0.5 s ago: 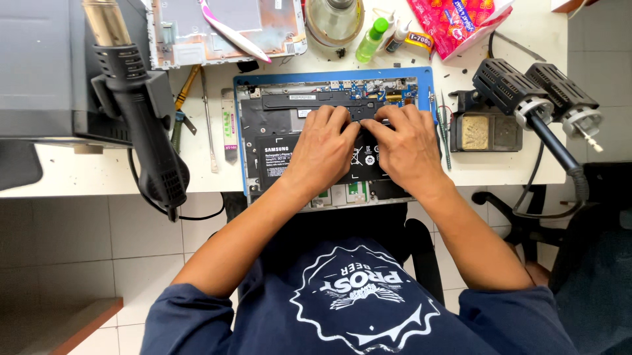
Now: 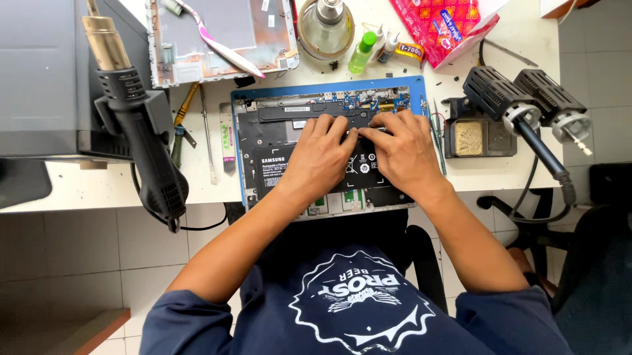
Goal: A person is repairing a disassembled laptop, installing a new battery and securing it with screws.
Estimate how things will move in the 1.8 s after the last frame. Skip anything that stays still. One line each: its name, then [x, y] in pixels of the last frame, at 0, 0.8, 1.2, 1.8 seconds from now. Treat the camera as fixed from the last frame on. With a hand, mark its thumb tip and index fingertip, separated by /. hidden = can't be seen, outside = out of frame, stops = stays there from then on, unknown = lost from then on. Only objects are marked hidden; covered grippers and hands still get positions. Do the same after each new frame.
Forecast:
small piece of black tape: hidden hidden [321, 122] [281, 81]
left hand: [345, 148]/[354, 135] [340, 143]/[349, 130] [319, 142]/[314, 145] [277, 122]/[279, 114]
right hand: [375, 139]/[364, 135] [377, 139]/[356, 132] [321, 131]/[314, 121] [291, 65]/[287, 73]

